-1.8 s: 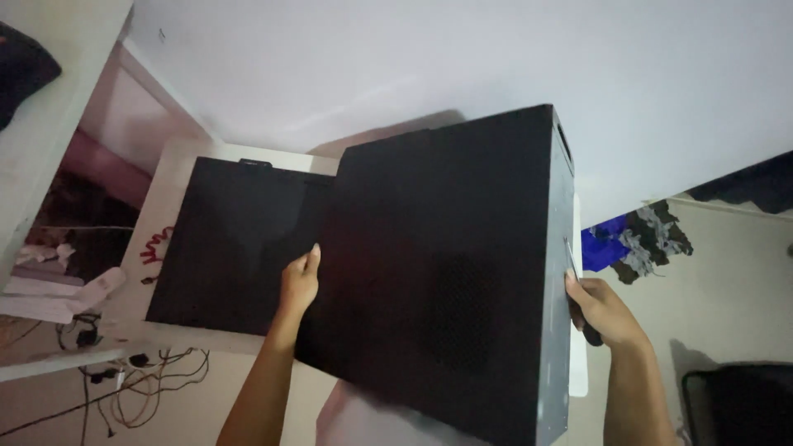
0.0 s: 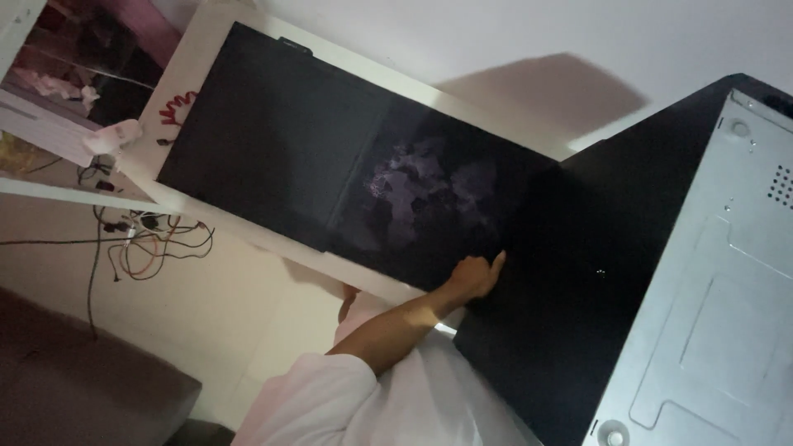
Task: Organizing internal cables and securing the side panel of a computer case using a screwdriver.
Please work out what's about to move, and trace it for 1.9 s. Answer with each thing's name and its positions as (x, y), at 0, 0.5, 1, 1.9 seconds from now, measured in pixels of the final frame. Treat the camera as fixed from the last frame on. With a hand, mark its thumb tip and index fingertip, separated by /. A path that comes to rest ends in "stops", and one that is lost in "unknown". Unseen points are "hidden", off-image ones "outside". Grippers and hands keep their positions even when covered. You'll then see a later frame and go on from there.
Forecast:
black computer case: (663, 291) (621, 279) (567, 264) (414, 221)
left hand: (507, 255)/(489, 285) (366, 212)/(362, 199) (348, 206)/(344, 211) (324, 187)/(332, 182)

